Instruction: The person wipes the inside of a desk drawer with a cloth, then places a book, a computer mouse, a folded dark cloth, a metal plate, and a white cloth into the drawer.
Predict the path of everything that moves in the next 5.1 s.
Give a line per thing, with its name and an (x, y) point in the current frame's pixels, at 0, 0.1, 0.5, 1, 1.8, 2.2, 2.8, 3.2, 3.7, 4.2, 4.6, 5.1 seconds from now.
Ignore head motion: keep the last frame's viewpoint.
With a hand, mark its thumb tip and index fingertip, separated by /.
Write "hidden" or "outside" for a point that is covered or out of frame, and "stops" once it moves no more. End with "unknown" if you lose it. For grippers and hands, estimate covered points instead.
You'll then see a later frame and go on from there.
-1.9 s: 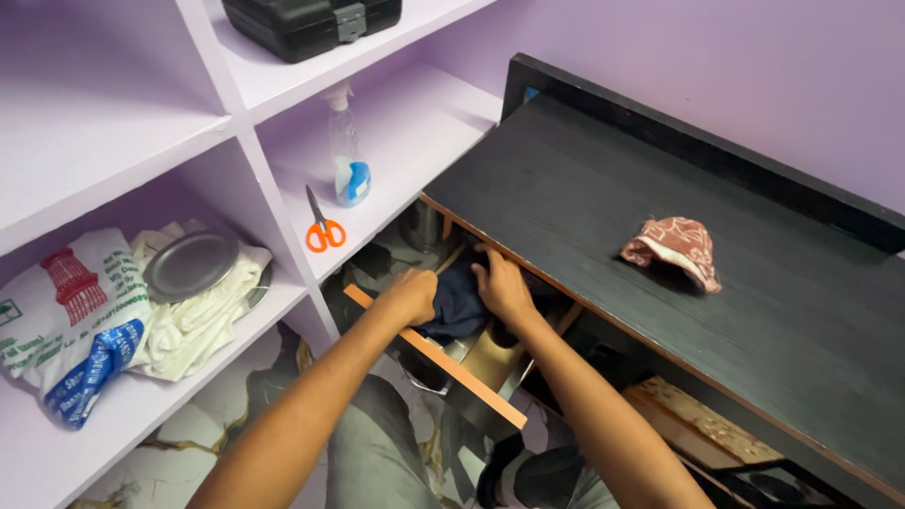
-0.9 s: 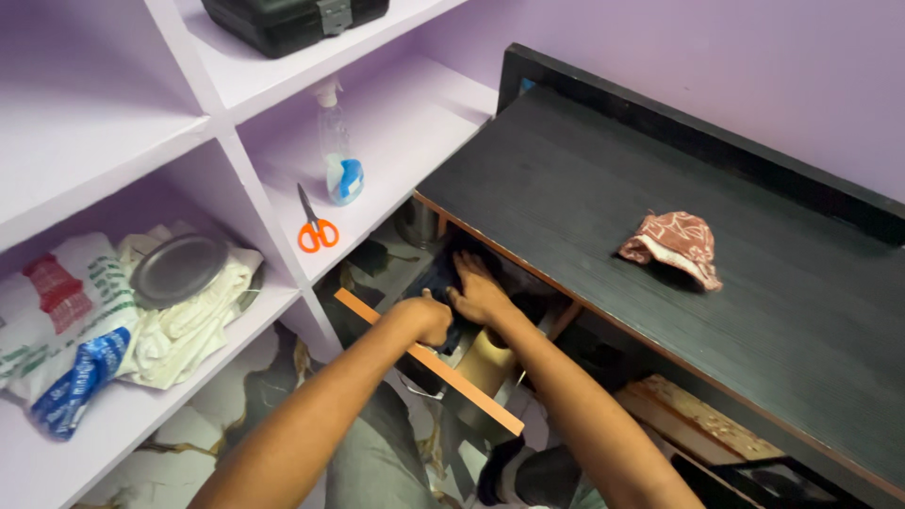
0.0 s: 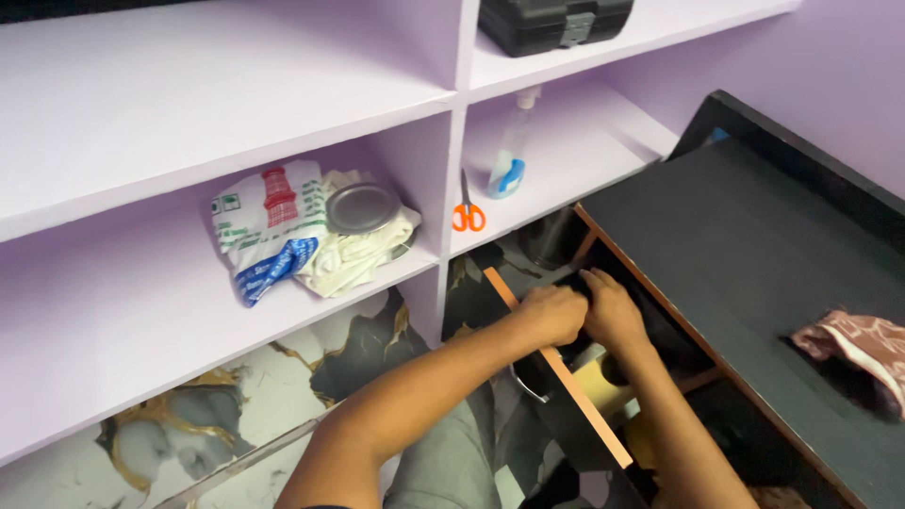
dark navy cloth: (577, 287) (573, 301) (552, 344) (552, 344) (552, 344) (552, 344) (552, 344) hidden hidden hidden hidden hidden
small metal plate: (362, 208) (362, 208) (353, 201) (363, 207) (590, 314) (590, 318) (588, 315) (581, 317) (589, 308) stops
printed white sack: (269, 226) (269, 226) (269, 226) (269, 226) (269, 226) (269, 226) (269, 226) (269, 226) (271, 217) (237, 204) (268, 208) (568, 338)
left hand: (567, 321)/(572, 309) (550, 293)/(555, 287) (361, 233)/(361, 206) (357, 233)/(365, 216) (542, 294)/(565, 294) (549, 317)/(559, 310) (544, 325)/(561, 311) (562, 305)/(569, 301) (288, 275)/(267, 218) (237, 249)/(227, 216) (211, 264)/(226, 217) (473, 353)/(511, 325)
right hand: (578, 297)/(586, 269) (570, 287)/(573, 259) (513, 262)/(519, 230) (500, 277)/(501, 247) (618, 339)/(613, 324) (609, 339)/(622, 323) (571, 341)/(596, 313) (581, 334)/(598, 309) (522, 300)/(541, 260) (512, 310)/(533, 271) (511, 319)/(529, 282) (697, 332)/(687, 281)

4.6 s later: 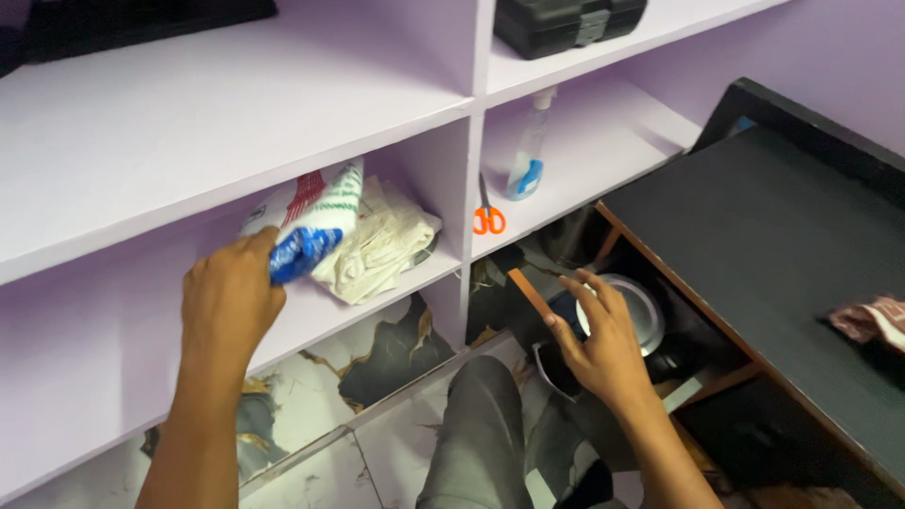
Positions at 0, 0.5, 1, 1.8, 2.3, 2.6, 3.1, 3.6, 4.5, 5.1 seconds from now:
printed white sack: (311, 219) (641, 333) (690, 378) (643, 323) (654, 317) (639, 313) (675, 319) (676, 329) (642, 330) (646, 322)
left hand: (262, 274)/(274, 230) (518, 349)/(555, 321) (611, 376)/(644, 367) (589, 330)/(568, 327) (578, 341)/(578, 330) (582, 343)/(567, 334) (566, 341)/(569, 324) (584, 330)/(610, 293) (593, 321)/(626, 299) (602, 359)/(653, 302)
right hand: (548, 318)/(564, 280) (743, 323)/(727, 273) (751, 393)/(719, 364) (674, 335)/(690, 319) (605, 385)/(642, 331) (599, 398)/(622, 331) (629, 386)/(598, 356) (628, 400)/(599, 375) (625, 378)/(668, 330) (612, 386)/(646, 316)

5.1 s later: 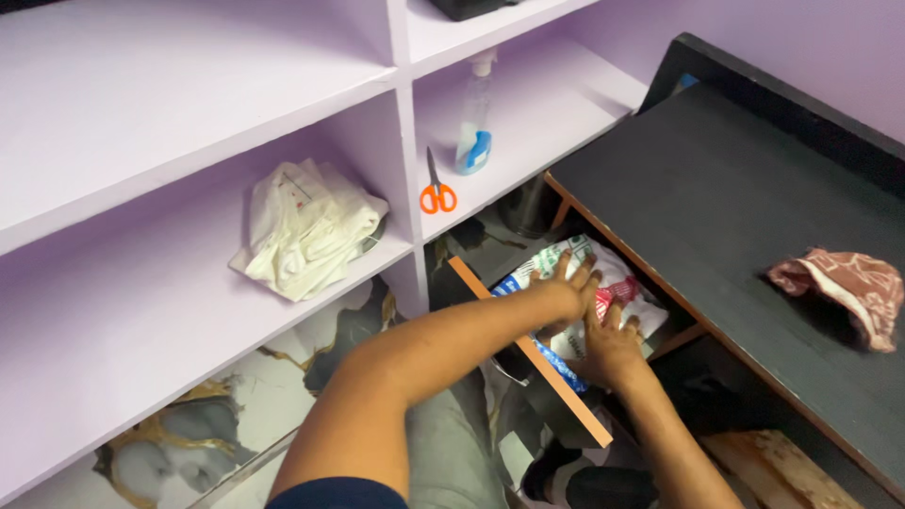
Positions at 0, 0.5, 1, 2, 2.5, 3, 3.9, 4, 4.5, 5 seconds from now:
folded white cloth: (308, 228) (308, 228) (313, 225) (424, 241) (614, 327) (512, 254) (272, 226) (283, 232) (308, 265) (365, 257)
small metal plate: (376, 232) (376, 232) (376, 232) (376, 232) (376, 232) (376, 232) (354, 214) (358, 214) (394, 250) (569, 310)
left hand: (552, 339)/(599, 277) (557, 313)/(562, 273) (343, 294)/(300, 222) (327, 337)/(356, 261) (492, 320)/(560, 311) (411, 290)/(437, 249) (248, 293)/(240, 261) (260, 297)/(254, 265) (234, 332)/(255, 278) (295, 334)/(313, 272)
right hand: (564, 365)/(593, 292) (572, 336)/(591, 284) (489, 316)/(487, 251) (598, 286)/(596, 222) (672, 341)/(705, 275) (617, 299)/(609, 271) (370, 234)/(384, 240) (376, 232)/(385, 237) (381, 275)/(398, 269) (610, 332)/(611, 319)

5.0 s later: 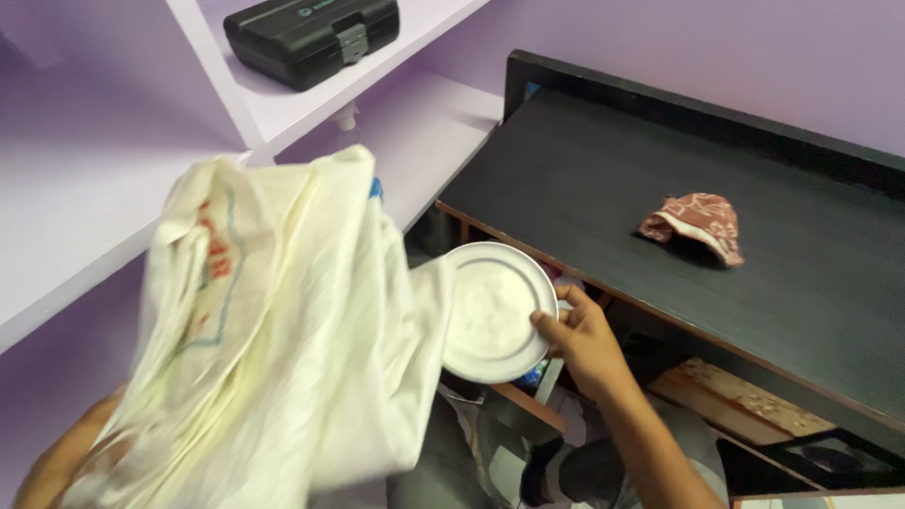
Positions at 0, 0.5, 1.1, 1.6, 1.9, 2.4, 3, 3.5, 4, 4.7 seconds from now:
folded white cloth: (276, 332) (430, 291) (448, 296) (481, 300) (494, 316) (499, 309) (504, 305) (499, 301) (491, 309) (497, 304)
small metal plate: (491, 311) (523, 283) (535, 289) hidden hidden hidden hidden hidden hidden hidden
left hand: (226, 433)/(224, 366) (345, 369)/(359, 315) (369, 362)/(387, 309) (385, 343)/(434, 301) (406, 340)/(457, 310) (454, 352)/(483, 307) (479, 320)/(492, 278) (483, 325)/(490, 277) (486, 293)/(463, 248) (456, 302)/(453, 277)
right hand: (534, 318)/(532, 305) (536, 297)/(541, 292) (543, 320)/(558, 283) (552, 286)/(547, 264) (536, 319)/(555, 276) (536, 317)/(545, 281) (534, 302)/(544, 275) (499, 317)/(507, 271) (490, 298)/(506, 247) (491, 310)/(505, 255)

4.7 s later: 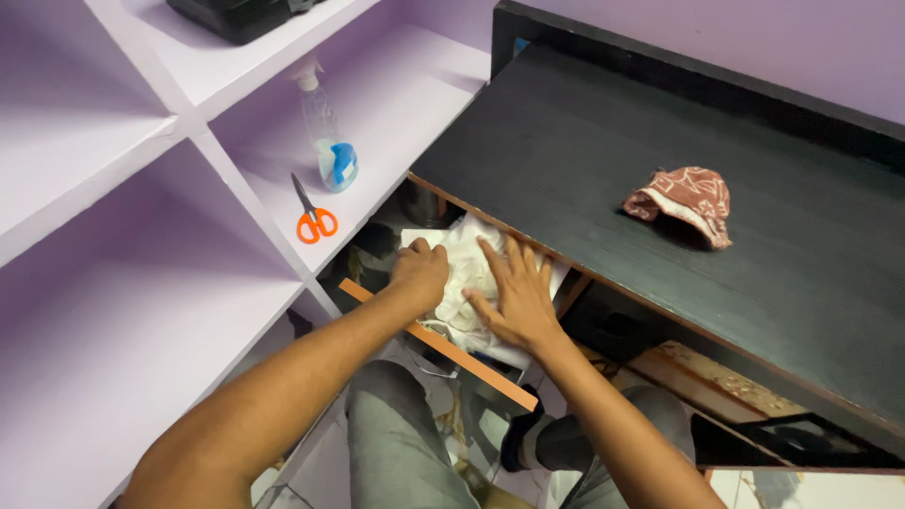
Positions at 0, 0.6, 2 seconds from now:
folded white cloth: (471, 287) (475, 276) (490, 268)
desk drawer: (438, 349) (446, 334) (456, 301)
left hand: (430, 283)/(427, 255) (457, 295)/(445, 244) (483, 250)/(465, 213)
right hand: (461, 296)/(479, 237) (469, 340)/(464, 269) (489, 300)/(494, 270)

